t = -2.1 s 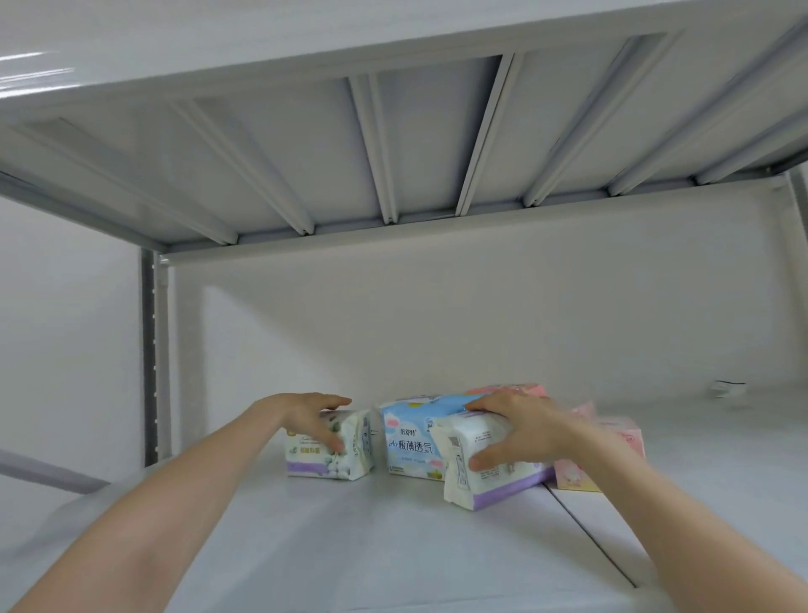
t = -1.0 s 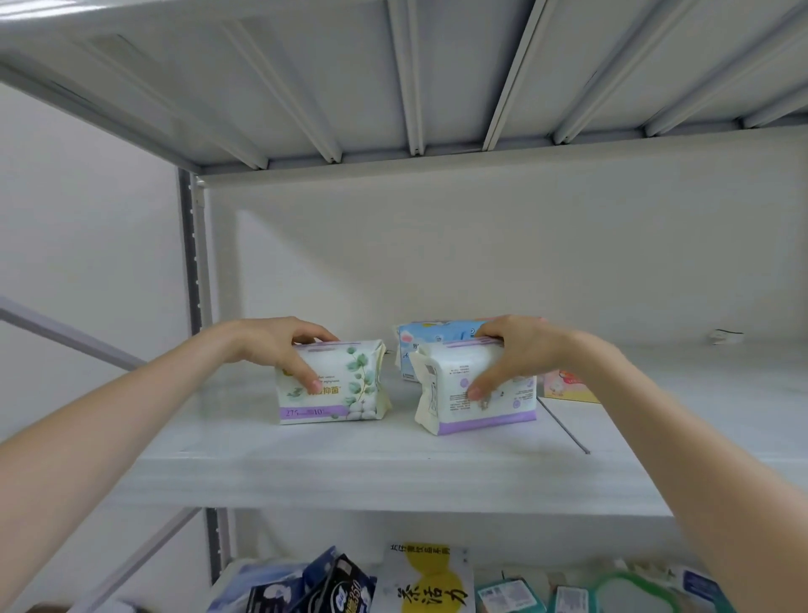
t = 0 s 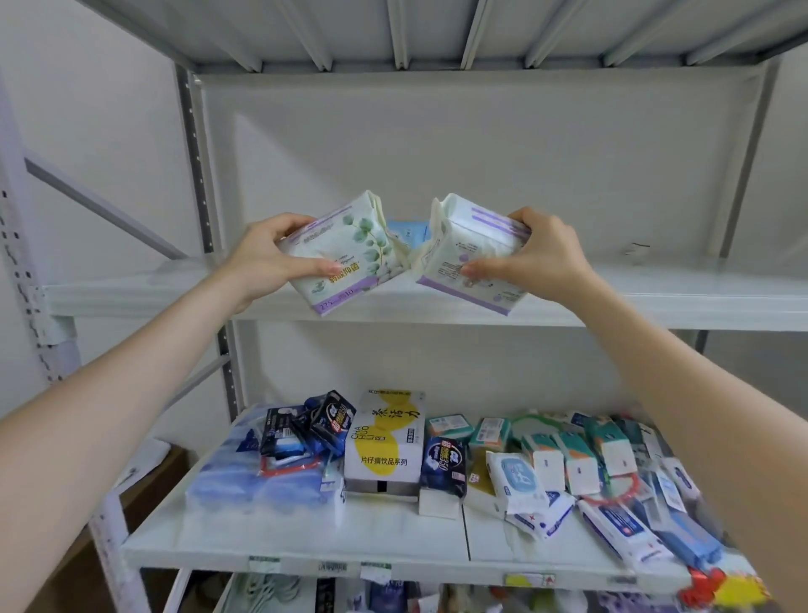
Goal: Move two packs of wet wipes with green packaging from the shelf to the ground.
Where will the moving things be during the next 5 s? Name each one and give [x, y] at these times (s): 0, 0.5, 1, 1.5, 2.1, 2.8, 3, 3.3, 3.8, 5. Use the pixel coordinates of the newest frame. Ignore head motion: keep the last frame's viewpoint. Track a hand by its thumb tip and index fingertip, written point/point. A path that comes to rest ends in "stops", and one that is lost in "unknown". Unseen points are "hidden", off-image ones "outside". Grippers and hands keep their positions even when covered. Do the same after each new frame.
pale green wet wipes pack with purple stripe: [345, 254] [369, 498] outside outside outside outside outside outside outside outside
pale green wet wipes pack with purple stripe: [473, 254] [560, 505] outside outside outside outside outside outside outside outside
left hand: [341, 270]/[328, 228] [374, 548]/[351, 461] outside outside outside outside outside outside outside outside
right hand: [463, 269]/[497, 238] [553, 532]/[579, 463] outside outside outside outside outside outside outside outside

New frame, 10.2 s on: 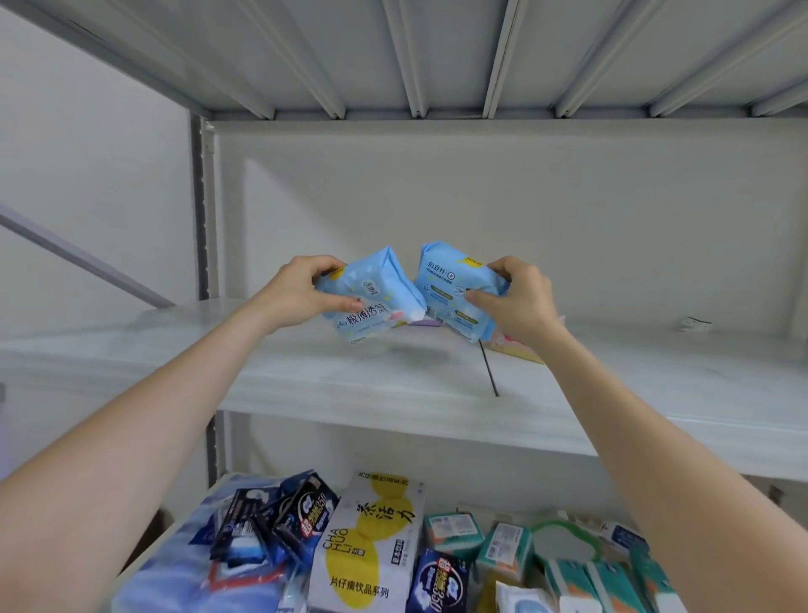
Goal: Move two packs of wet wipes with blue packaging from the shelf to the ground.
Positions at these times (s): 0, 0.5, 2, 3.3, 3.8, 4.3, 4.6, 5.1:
blue wet wipes pack: [371, 296] [396, 361] hidden outside outside outside outside outside
blue wet wipes pack: [458, 293] [555, 349] hidden outside outside outside outside outside
left hand: [361, 309]/[356, 283] [381, 365]/[373, 332] outside outside outside outside outside outside
right hand: [471, 292]/[481, 273] [573, 352]/[590, 323] unknown

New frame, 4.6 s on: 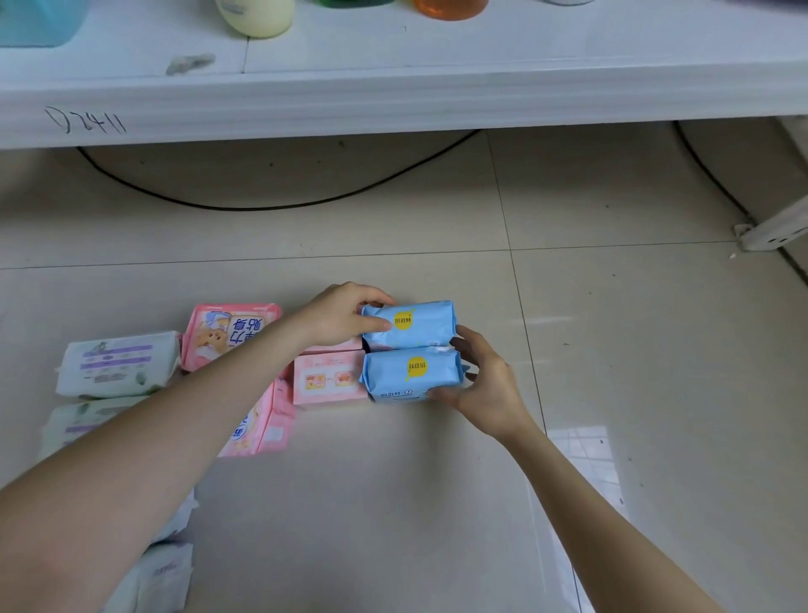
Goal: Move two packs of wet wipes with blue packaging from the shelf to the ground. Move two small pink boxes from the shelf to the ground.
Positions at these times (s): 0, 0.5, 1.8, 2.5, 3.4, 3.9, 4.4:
left hand: [387, 323]/[392, 300] [367, 345]/[363, 300] unknown
right hand: [428, 387]/[447, 328] [468, 397]/[481, 329] unknown

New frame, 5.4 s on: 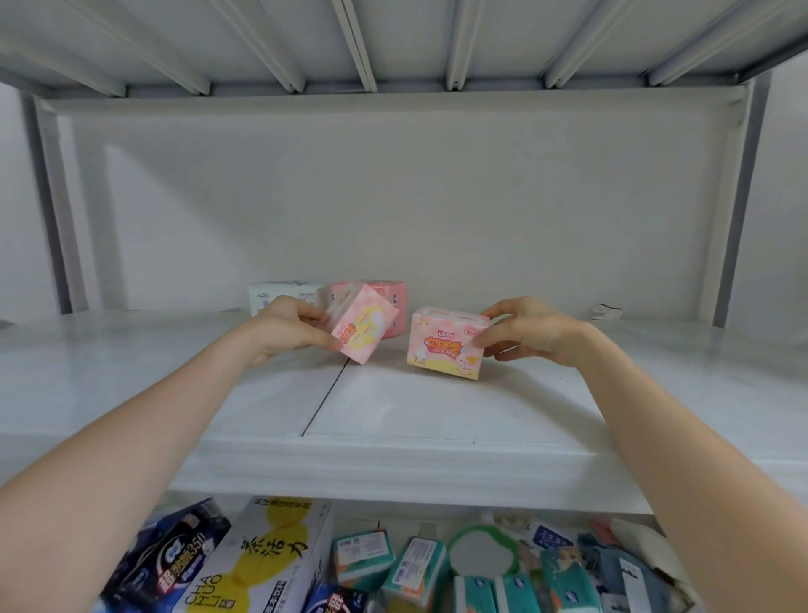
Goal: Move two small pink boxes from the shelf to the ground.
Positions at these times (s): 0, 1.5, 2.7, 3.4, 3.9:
small pink box: [361, 322] hidden hidden outside outside
small pink box: [448, 343] hidden hidden outside outside

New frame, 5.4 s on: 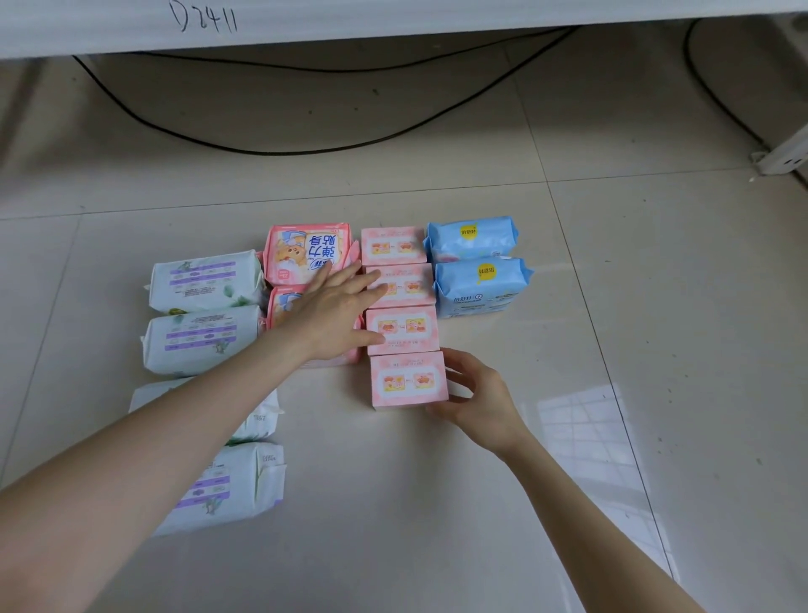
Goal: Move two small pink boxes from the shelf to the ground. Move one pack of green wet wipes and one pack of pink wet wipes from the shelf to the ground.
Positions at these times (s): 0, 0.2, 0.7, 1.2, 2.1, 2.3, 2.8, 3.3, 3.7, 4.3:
small pink box: [408, 379] [409, 378] [416, 352] [416, 352] hidden hidden hidden hidden hidden hidden
left hand: [385, 333]/[387, 277] [384, 330]/[385, 277] [348, 370]/[349, 310] unknown
right hand: [425, 397]/[433, 352] [425, 398]/[438, 354] [469, 418]/[471, 348] unknown

